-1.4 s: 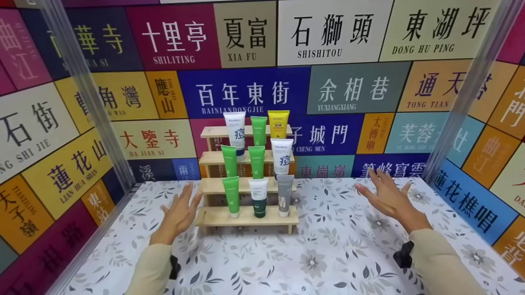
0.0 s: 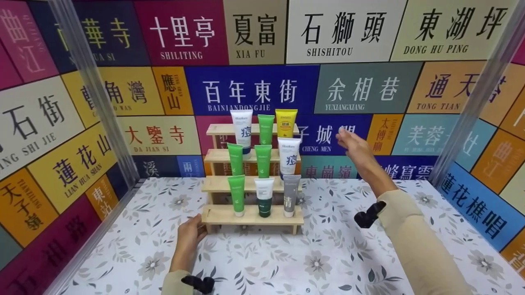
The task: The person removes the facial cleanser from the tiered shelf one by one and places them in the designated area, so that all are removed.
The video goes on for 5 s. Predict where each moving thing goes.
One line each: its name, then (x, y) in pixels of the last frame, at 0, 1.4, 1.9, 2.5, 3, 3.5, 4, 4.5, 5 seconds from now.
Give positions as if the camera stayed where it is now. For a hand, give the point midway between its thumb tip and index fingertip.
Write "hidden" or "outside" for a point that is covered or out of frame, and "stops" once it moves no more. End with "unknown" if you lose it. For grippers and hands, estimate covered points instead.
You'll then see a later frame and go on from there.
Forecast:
yellow cleanser tube: (285, 124) (285, 124) (285, 124) (288, 124) (304, 125) (319, 132) (329, 160) (334, 183) (338, 199)
right hand: (346, 126) (302, 110) (297, 112) (299, 114) (316, 106) (332, 110) (343, 138) (349, 161) (354, 175)

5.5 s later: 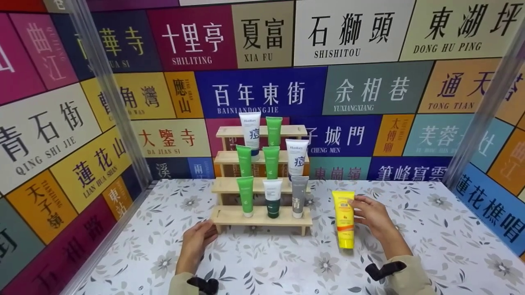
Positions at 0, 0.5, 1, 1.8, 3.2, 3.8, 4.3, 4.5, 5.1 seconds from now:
yellow cleanser tube: (345, 219) (346, 226) (346, 231) stops
right hand: (355, 193) (356, 201) (355, 208) (356, 209) (350, 175) (327, 151) (301, 124) (295, 117) (287, 119)

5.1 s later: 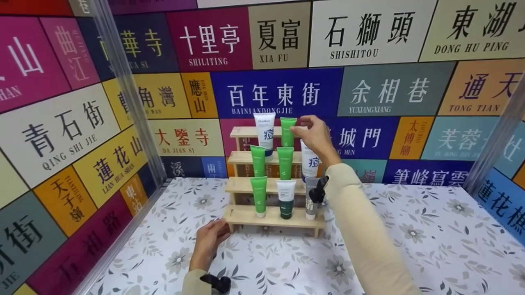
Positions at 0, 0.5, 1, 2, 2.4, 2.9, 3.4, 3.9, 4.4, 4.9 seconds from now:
green cleanser tube: (288, 133) (288, 133) (287, 132) (314, 117) (333, 114) (357, 133) (375, 165) (382, 190) (385, 212) (380, 229)
right hand: (302, 120) (298, 118) (296, 121) (326, 100) (347, 96) (371, 113) (388, 144) (395, 167) (395, 187) (389, 205)

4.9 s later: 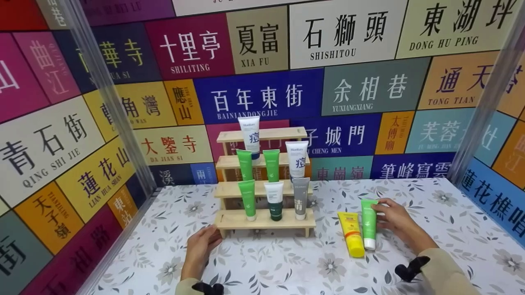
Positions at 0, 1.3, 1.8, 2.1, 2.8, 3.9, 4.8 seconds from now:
right hand: (376, 200) (373, 210) (375, 209) (372, 194) (344, 151) (286, 111) (263, 118)

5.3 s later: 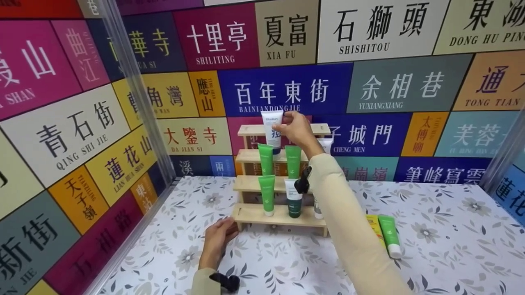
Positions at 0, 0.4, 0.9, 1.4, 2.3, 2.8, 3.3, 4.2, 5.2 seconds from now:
white cleanser tube with blue band: (273, 131) (273, 131) (273, 132) (271, 123) (286, 117) (309, 125) (341, 143) (400, 186) (419, 217)
right hand: (284, 117) (281, 118) (281, 121) (277, 111) (296, 102) (321, 112) (355, 130) (420, 170) (430, 193)

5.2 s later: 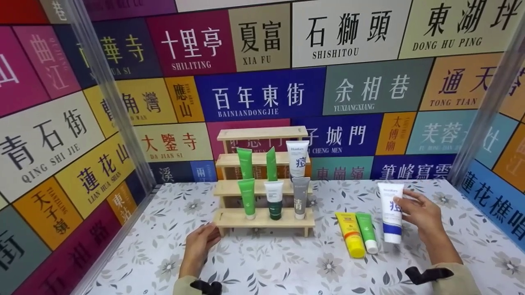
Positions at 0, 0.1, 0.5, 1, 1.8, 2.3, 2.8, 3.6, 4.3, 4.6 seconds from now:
white cleanser tube with blue band: (391, 212) (390, 217) (387, 226) (385, 229) stops
right hand: (402, 189) (401, 194) (396, 205) (395, 209) (395, 211) (381, 192) (352, 171) (317, 150) (306, 153) (305, 153)

